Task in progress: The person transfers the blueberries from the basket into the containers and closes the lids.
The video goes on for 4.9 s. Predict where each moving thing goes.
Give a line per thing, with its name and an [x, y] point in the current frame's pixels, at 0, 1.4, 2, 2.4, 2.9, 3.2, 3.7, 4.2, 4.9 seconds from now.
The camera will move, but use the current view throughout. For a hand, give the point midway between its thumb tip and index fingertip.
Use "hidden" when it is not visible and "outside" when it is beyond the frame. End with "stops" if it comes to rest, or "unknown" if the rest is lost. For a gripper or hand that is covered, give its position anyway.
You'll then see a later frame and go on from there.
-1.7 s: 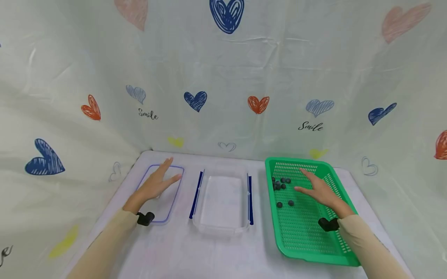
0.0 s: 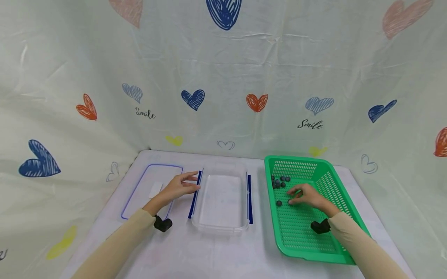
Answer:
dark blueberry: [290, 202] [291, 199] [292, 190] [292, 183] [287, 175] [280, 170] [261, 164] [243, 163] [226, 165]
right hand: [287, 200] [290, 203] [292, 193] [292, 185] [286, 178] [280, 173] [260, 167] [240, 166] [223, 168]

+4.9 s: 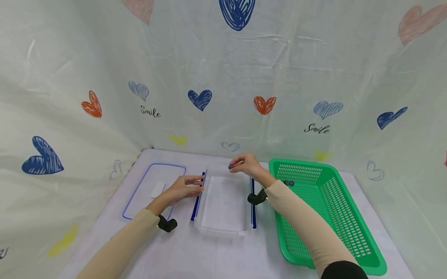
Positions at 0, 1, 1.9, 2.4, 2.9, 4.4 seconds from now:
dark blueberry: [230, 167] [217, 173] [213, 176] stops
right hand: [228, 170] [214, 176] [212, 173] [215, 167] [221, 161] [279, 170]

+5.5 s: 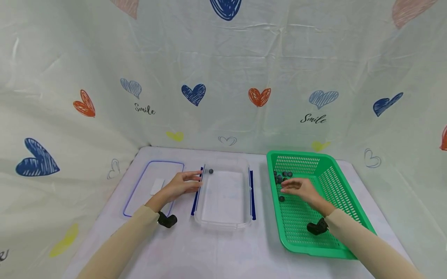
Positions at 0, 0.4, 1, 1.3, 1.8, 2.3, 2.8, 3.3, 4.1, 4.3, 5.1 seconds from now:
dark blueberry: [281, 198] [281, 198] [282, 198] [282, 198] [281, 197] [283, 188] [287, 181] [289, 174] [274, 164] [269, 163] [246, 159]
right hand: [282, 189] [280, 197] [281, 201] [282, 202] [282, 200] [284, 190] [288, 184] [289, 177] [274, 166] [268, 165] [245, 162]

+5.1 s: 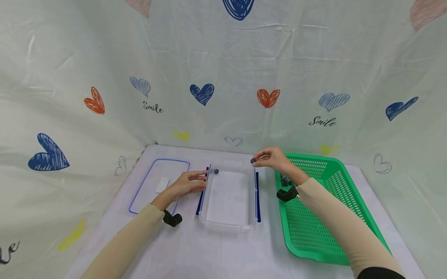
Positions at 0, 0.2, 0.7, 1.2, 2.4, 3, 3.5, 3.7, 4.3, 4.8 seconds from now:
dark blueberry: [253, 160] [245, 160] [232, 163] [224, 166] [217, 175] [214, 180] stops
right hand: [252, 163] [244, 163] [230, 165] [222, 168] [214, 177] [216, 172] [220, 165] [224, 162] [239, 153] [255, 150]

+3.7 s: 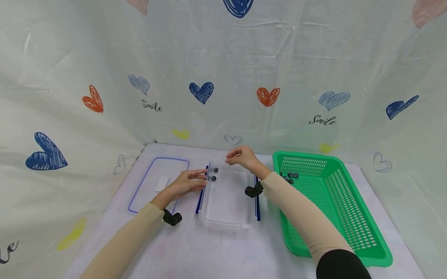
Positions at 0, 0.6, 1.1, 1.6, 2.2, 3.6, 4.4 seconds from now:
right hand: [224, 161] [239, 152] [255, 149] [272, 152] [286, 160] [292, 179] [290, 183]

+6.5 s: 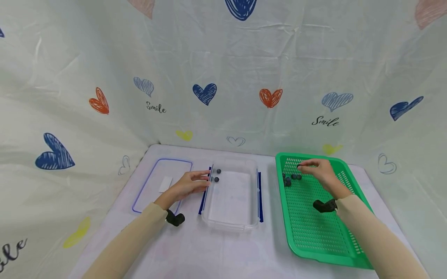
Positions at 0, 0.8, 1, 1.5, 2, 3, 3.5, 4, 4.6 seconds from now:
dark blueberry: [299, 166] [285, 155] [279, 153] [267, 151] [255, 151] [233, 159] [225, 163] [222, 166] [219, 170]
right hand: [298, 167] [285, 155] [278, 153] [267, 152] [254, 152] [232, 160] [223, 165] [219, 169] [217, 172]

